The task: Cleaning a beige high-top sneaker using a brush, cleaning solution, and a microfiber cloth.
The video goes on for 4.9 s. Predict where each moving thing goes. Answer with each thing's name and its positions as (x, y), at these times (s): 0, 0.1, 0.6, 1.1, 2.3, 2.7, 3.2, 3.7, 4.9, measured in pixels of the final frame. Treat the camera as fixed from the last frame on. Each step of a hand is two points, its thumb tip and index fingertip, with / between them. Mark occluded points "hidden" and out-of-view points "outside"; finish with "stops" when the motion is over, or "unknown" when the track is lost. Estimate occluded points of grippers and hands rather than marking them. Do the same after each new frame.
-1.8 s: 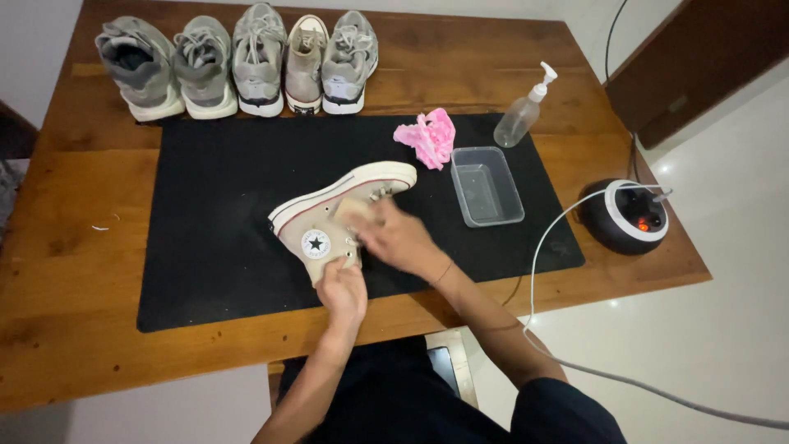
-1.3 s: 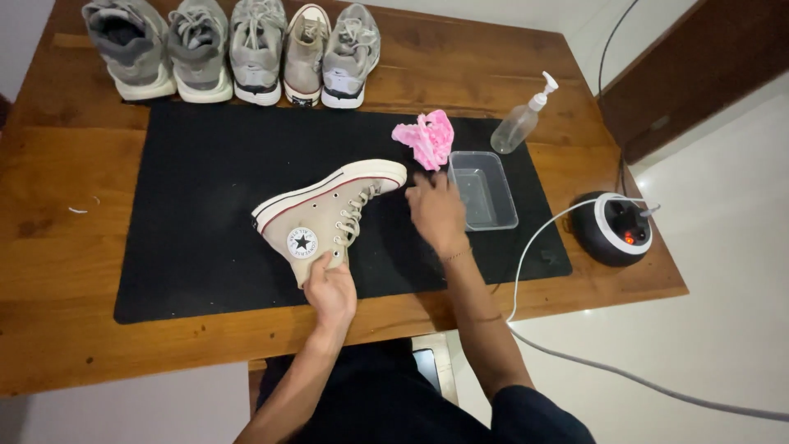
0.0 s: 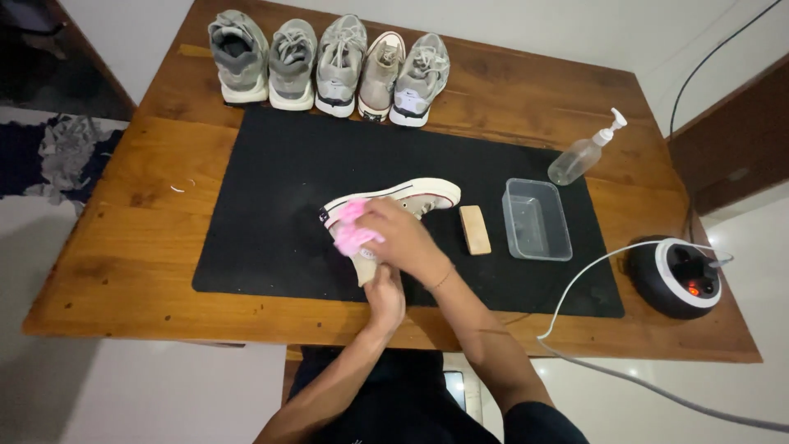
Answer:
beige high-top sneaker: (385, 218) (378, 218) (377, 218) (380, 216) (384, 216) (392, 214) (394, 215) (391, 211) (396, 199)
wooden shoe brush: (475, 229) (475, 229) (475, 229) (475, 229) (475, 229) (482, 221) (506, 208) (536, 214) (412, 238)
pink microfiber cloth: (355, 228) (380, 217) (365, 247) (357, 229) (475, 144) (481, 154) stops
left hand: (389, 260)/(382, 245) (391, 258)/(382, 242) (385, 267)/(380, 255) (390, 261)/(389, 258) (388, 296)/(383, 260) (365, 306)/(369, 255) (363, 300)/(401, 242) (370, 281)/(400, 278) (370, 195)/(369, 199)
right hand: (358, 238)/(357, 226) (377, 227)/(377, 214) (364, 258)/(361, 249) (351, 242)/(354, 226) (467, 163)/(478, 137) (470, 227)/(471, 205) (508, 215)/(508, 183) (536, 225)/(533, 208) (418, 241)/(402, 223)

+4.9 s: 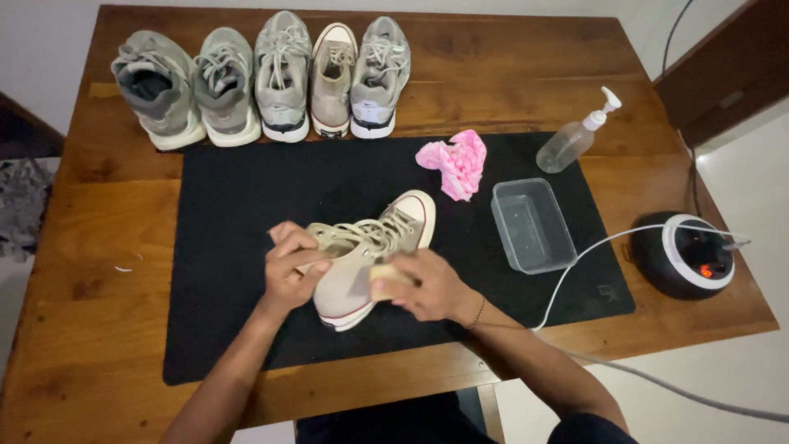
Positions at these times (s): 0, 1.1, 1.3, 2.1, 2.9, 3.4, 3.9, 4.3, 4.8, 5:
beige high-top sneaker: (362, 260) (348, 257) (351, 259) (354, 261) (353, 260) (350, 259) (349, 255) stops
wooden shoe brush: (392, 281) (413, 242) (405, 248) (412, 242) (419, 223) (418, 227) (327, 303) (325, 263) (335, 266) (348, 241)
left hand: (330, 263)/(332, 261) (290, 244)/(288, 260) (295, 249)/(292, 263) (308, 255)/(302, 267) (301, 246)/(296, 264) (291, 239)/(289, 262) (294, 244)/(292, 269) (293, 241)/(290, 267) stops
right hand: (396, 300)/(375, 282) (411, 259)/(401, 245) (409, 256)/(398, 245) (410, 250)/(405, 243) (412, 248)/(409, 239) (404, 259)/(404, 252) (336, 308)/(315, 311) (332, 289)/(309, 286) (339, 293)/(323, 290) (343, 281)/(330, 277)

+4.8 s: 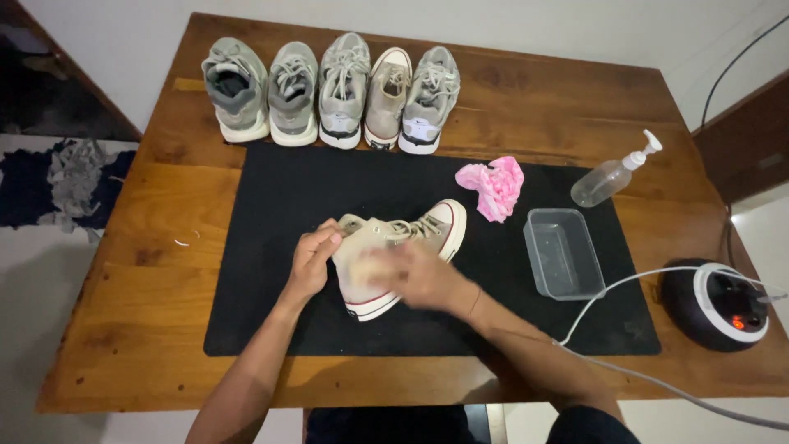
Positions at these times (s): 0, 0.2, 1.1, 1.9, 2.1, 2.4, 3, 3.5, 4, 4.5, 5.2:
beige high-top sneaker: (387, 257) (387, 258) (393, 256) (398, 258) (393, 257) (396, 260) (397, 266) (400, 268) (407, 266) (401, 264) (395, 265)
wooden shoe brush: (371, 269) (388, 247) (389, 281) (480, 253) (564, 235) (562, 247) (453, 248) (457, 251) (459, 253) (487, 249) (489, 259)
pink microfiber cloth: (492, 187) (492, 187) (492, 187) (492, 187) (492, 187) (492, 187) (492, 187) (492, 187) (492, 187) (492, 187) (475, 193)
left hand: (340, 235)/(339, 258) (340, 234)/(339, 260) (341, 237)/(358, 239) (345, 237)/(354, 250) (338, 236)/(346, 251) (343, 236)/(350, 248) (355, 247)/(348, 268) (359, 247)/(348, 270) (363, 251)/(351, 271) (352, 247)/(340, 270) (350, 245)/(336, 269)
right hand: (381, 289)/(366, 285) (387, 278)/(375, 273) (392, 299)/(381, 290) (469, 272)/(464, 263) (551, 242)/(558, 233) (549, 255)/(559, 242) (451, 268)/(446, 251) (452, 275)/(447, 259) (449, 282)/(444, 261) (477, 259)/(478, 241) (480, 200)/(480, 184)

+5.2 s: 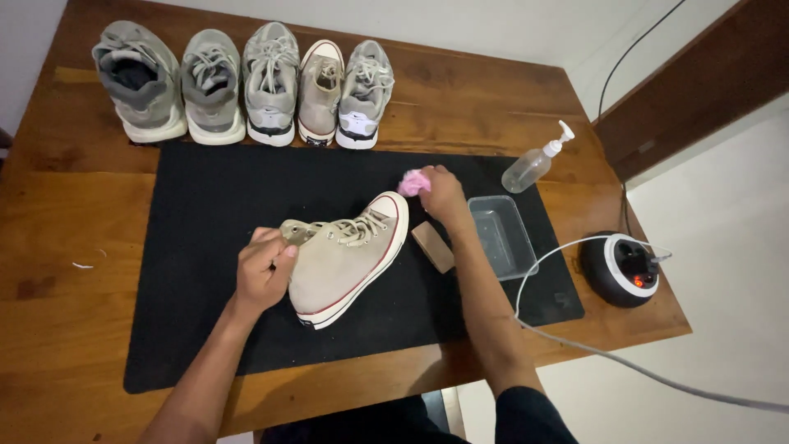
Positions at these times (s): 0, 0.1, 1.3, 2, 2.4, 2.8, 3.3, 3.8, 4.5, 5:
pink microfiber cloth: (415, 184) (425, 189) (383, 253) (334, 254) (305, 301) (301, 307) (320, 292) (314, 304) (414, 200) (428, 171)
left hand: (293, 244)/(279, 271) (291, 244)/(279, 272) (299, 244)/(286, 267) (267, 247)/(285, 266) (251, 254)/(289, 263) (262, 251)/(290, 261) (283, 249)/(290, 263) (295, 244)/(283, 261) stops
right hand: (421, 190)/(419, 175) (425, 194)/(427, 189) (377, 255)/(379, 249) (320, 281)/(315, 273) (305, 328)/(307, 322) (306, 331)/(308, 321) (319, 310)/(322, 301) (322, 315)/(324, 310) (422, 216)/(418, 213) (420, 189)/(429, 166)

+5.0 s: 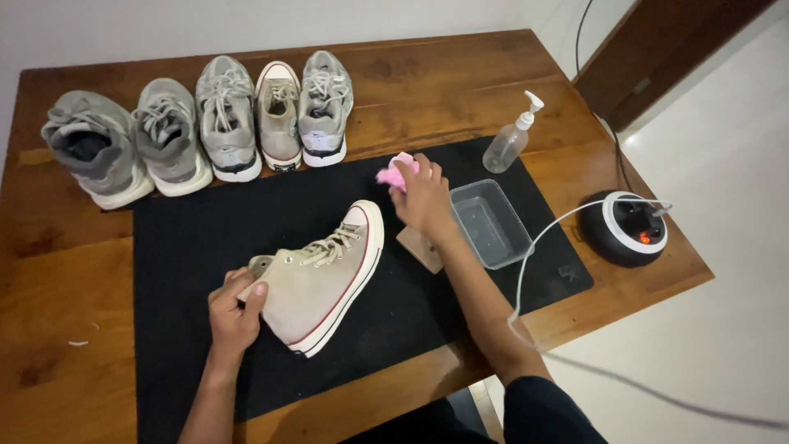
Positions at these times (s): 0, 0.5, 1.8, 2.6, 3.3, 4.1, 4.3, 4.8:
beige high-top sneaker: (316, 281) (314, 280) (332, 263) (322, 268) (330, 272) (328, 266) (331, 264) (327, 259)
wooden shoe brush: (420, 248) (427, 234) (475, 215) (321, 340) (313, 296) (354, 287) (374, 241) (347, 291)
left hand: (263, 277)/(256, 303) (267, 288)/(255, 282) (291, 259)/(272, 279) (272, 256)/(278, 280) (268, 266)/(282, 290) (282, 262)/(280, 286) (283, 264)/(279, 283) (277, 260)/(274, 279)
right hand: (391, 193)/(397, 168) (432, 247)/(428, 230) (472, 229)/(476, 214) (337, 344)/(309, 346) (340, 295)/(321, 296) (365, 297)/(349, 291) (378, 263)/(365, 249) (373, 305)/(346, 299)

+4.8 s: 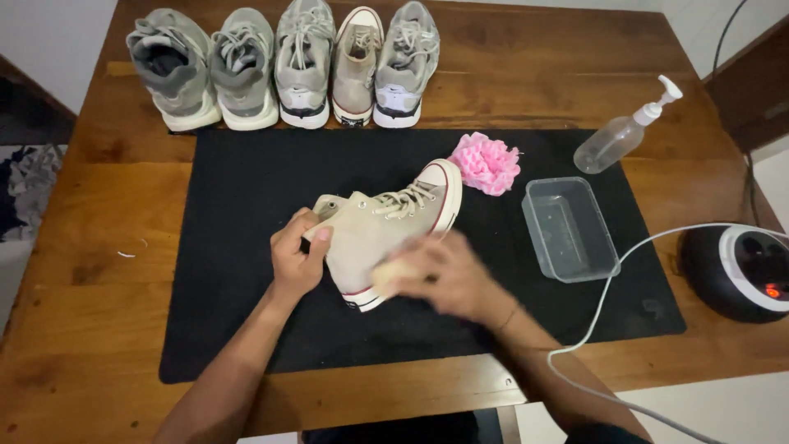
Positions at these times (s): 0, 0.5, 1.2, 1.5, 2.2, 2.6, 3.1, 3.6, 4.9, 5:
beige high-top sneaker: (381, 234) (378, 233) (382, 236) (382, 238) (398, 247) (394, 242) (396, 244) (409, 252) (424, 276) (424, 273)
wooden shoe brush: (396, 275) (407, 266) (408, 256) (424, 242) (462, 212) (468, 203) (522, 193) (553, 216) (446, 241) (455, 223)
left hand: (327, 223)/(320, 244) (320, 221)/(317, 242) (330, 226)/(322, 246) (330, 227)/(322, 247) (358, 254)/(349, 254) (345, 252)/(338, 242) (357, 263)/(342, 246) (406, 297)/(350, 216) (418, 319)/(454, 318) (417, 318)/(454, 317)
right hand: (422, 298)/(392, 283) (425, 275)/(405, 269) (430, 265)/(407, 262) (435, 260)/(414, 253) (468, 229)/(456, 220) (467, 230)/(457, 218) (526, 218)/(521, 194) (553, 228)/(557, 206) (459, 258)/(443, 238) (457, 248)/(445, 232)

